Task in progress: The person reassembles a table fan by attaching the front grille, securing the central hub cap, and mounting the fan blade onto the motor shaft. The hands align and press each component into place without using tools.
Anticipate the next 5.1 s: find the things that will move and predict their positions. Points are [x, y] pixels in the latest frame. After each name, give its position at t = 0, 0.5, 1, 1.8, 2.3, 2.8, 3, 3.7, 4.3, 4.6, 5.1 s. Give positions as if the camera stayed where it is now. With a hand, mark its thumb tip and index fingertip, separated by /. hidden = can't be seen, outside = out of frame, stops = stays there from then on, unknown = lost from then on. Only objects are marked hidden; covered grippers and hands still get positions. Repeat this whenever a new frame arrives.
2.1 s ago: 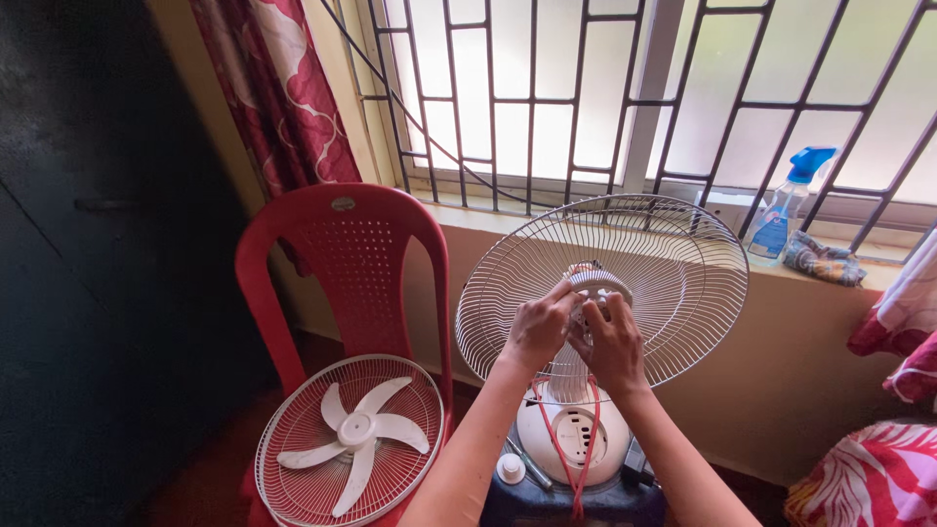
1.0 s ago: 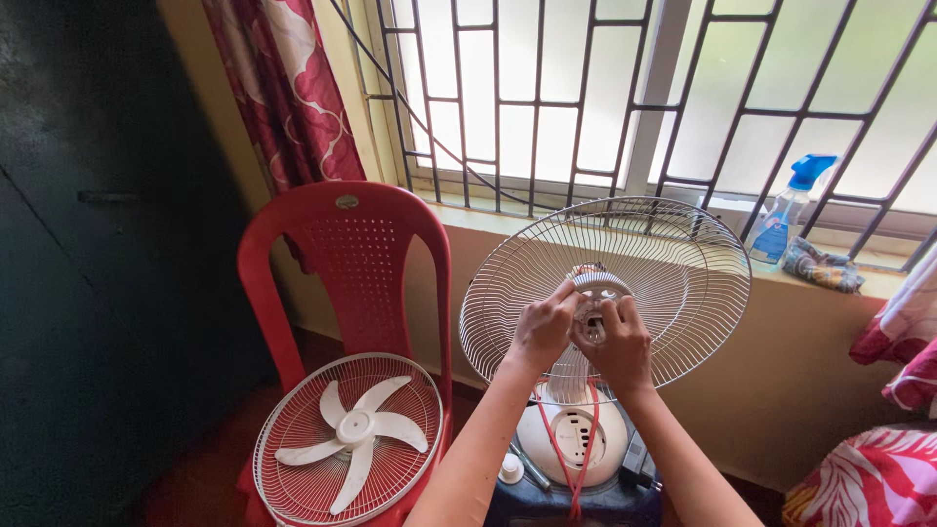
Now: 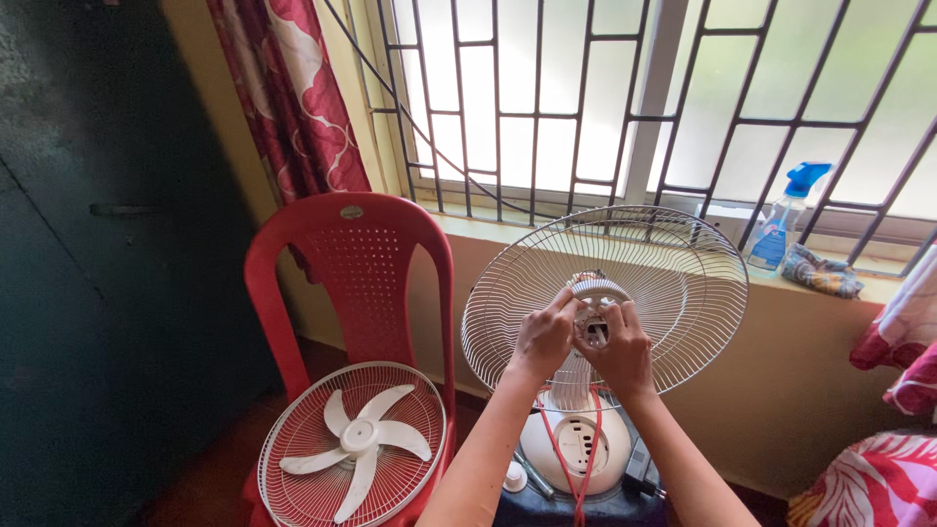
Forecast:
left hand: [571, 325]/[581, 306] [572, 323]/[582, 306] [568, 320]/[581, 304] [563, 315]/[575, 306] [549, 335]/[562, 308] [560, 333]/[558, 311] [559, 334]/[558, 314] [554, 338]/[552, 314] [464, 310]/[448, 279] [459, 320]/[462, 292] [460, 322]/[465, 294]
right hand: [571, 331]/[599, 313] [578, 342]/[600, 316] [575, 329]/[604, 314] [613, 334]/[613, 320] [616, 332]/[620, 314] [570, 329]/[601, 312] [569, 324]/[601, 312] [614, 342]/[659, 316] [742, 321]/[740, 319] [715, 314]/[740, 304] [566, 331]/[597, 317]

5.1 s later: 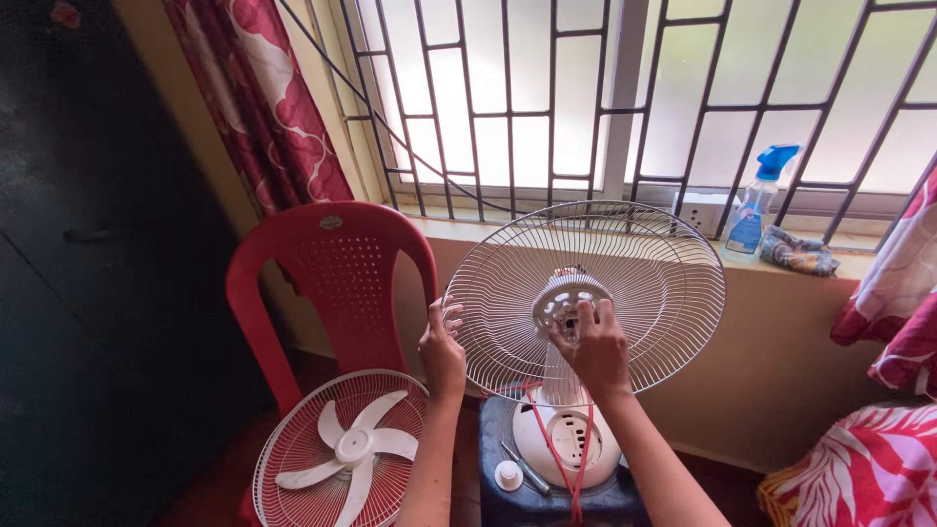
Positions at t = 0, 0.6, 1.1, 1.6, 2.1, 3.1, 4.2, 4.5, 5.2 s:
white five-blade fan propeller: [353, 445] [353, 445] [353, 445] [355, 447] [316, 422] [644, 391] [618, 333] [604, 328] [599, 331]
left hand: [445, 326]/[448, 298] [461, 340]/[423, 307] [451, 463]/[415, 426] [385, 489]/[347, 482] [337, 467]/[323, 466] [496, 398]/[500, 376] [492, 366]/[487, 330] stops
right hand: [552, 327]/[581, 311] [569, 363]/[594, 324] [589, 434]/[611, 404] [624, 469]/[639, 435] [593, 461]/[600, 418] [614, 422]/[661, 367] [610, 363]/[655, 328] [600, 360]/[643, 322] [613, 361]/[632, 309]

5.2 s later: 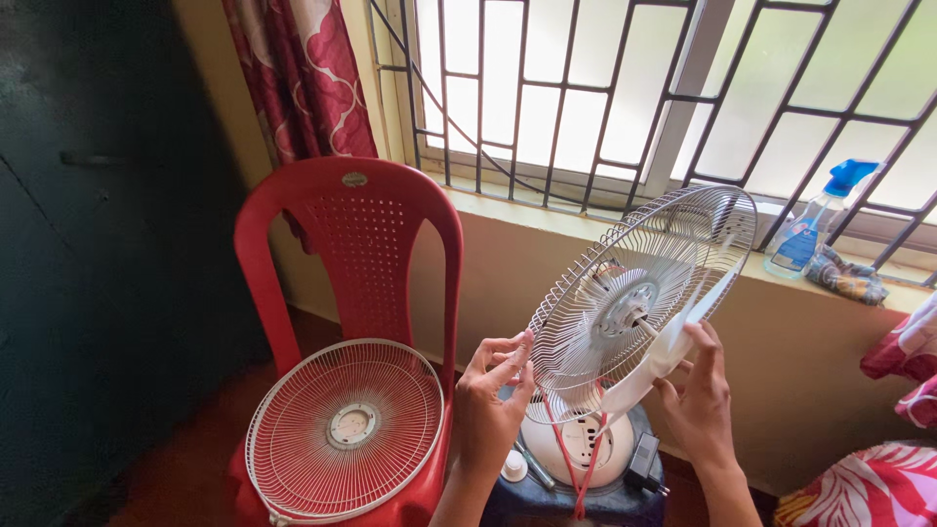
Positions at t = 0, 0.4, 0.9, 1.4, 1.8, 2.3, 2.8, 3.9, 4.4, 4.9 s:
white five-blade fan propeller: [669, 348] [648, 347] [636, 347] [629, 341] [624, 339] [627, 336] [624, 334] [625, 327] [628, 331] [613, 334]
left hand: [530, 367]/[532, 330] [502, 342]/[506, 309] [482, 322]/[494, 284] [481, 326]/[494, 278] [479, 333]/[492, 283] [477, 330]/[490, 286] [478, 331]/[491, 285] [622, 349]/[596, 304] [492, 310]/[469, 280] [483, 299]/[476, 273]
right hand: [655, 375]/[688, 324] [628, 376]/[661, 316] [614, 371]/[647, 318] [600, 364]/[641, 312] [592, 356]/[643, 311] [608, 360]/[660, 322] [595, 358]/[637, 309] [656, 343]/[661, 326] [651, 346]/[665, 315] [633, 350]/[647, 318]

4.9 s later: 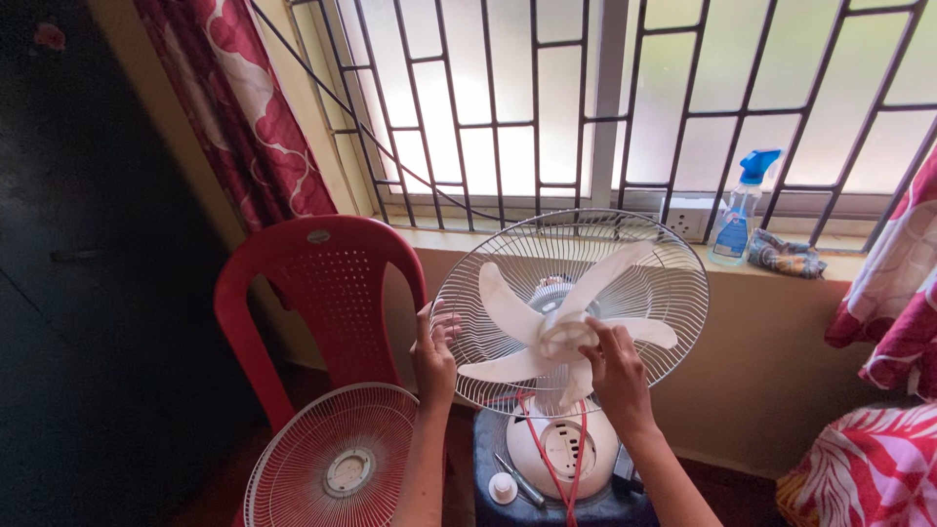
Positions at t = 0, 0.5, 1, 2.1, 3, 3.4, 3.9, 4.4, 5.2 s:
small white hub cap: [502, 487] [502, 487] [502, 487] [502, 483] [602, 369] [603, 369] [582, 365] [584, 366] [594, 358]
left hand: [443, 323]/[434, 300] [563, 328]/[471, 247] [562, 339]/[479, 254] [539, 332]/[465, 259] [530, 322]/[463, 263] [474, 285]/[463, 260] [452, 287]/[460, 267] [454, 287]/[463, 267] [559, 340]/[514, 312]
right hand: [583, 350]/[589, 319] [585, 348]/[582, 318] [584, 349]/[587, 315] [505, 487]/[501, 470] [611, 387]/[616, 361] [619, 382]/[623, 357] [578, 382]/[595, 354] [583, 387]/[592, 360] [592, 380]/[600, 355]

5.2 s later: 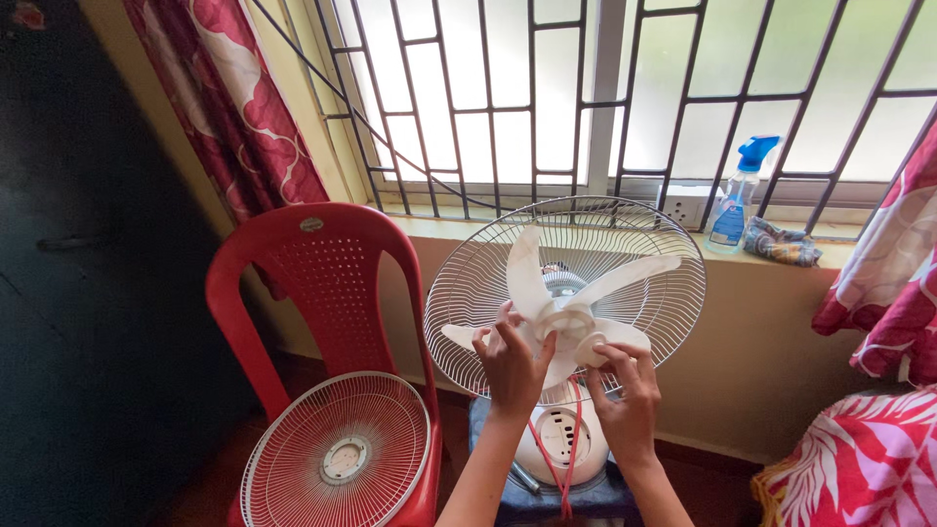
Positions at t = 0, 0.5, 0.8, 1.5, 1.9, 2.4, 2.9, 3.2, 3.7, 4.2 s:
small white hub cap: [591, 350] [583, 353] [577, 344] [570, 339] stops
left hand: [555, 331]/[510, 304] [542, 344]/[509, 312] [544, 342]/[511, 322] [543, 345]/[513, 314] [548, 350]/[515, 311] [547, 353]/[499, 306] stops
right hand: [589, 371]/[597, 346] [580, 373]/[586, 352] [570, 360]/[581, 337] [566, 360]/[568, 337] [567, 356]/[582, 334] [561, 354]/[574, 330] [560, 353]/[565, 333] [568, 358]/[580, 332] [562, 355]/[579, 333] [560, 349]/[580, 334]

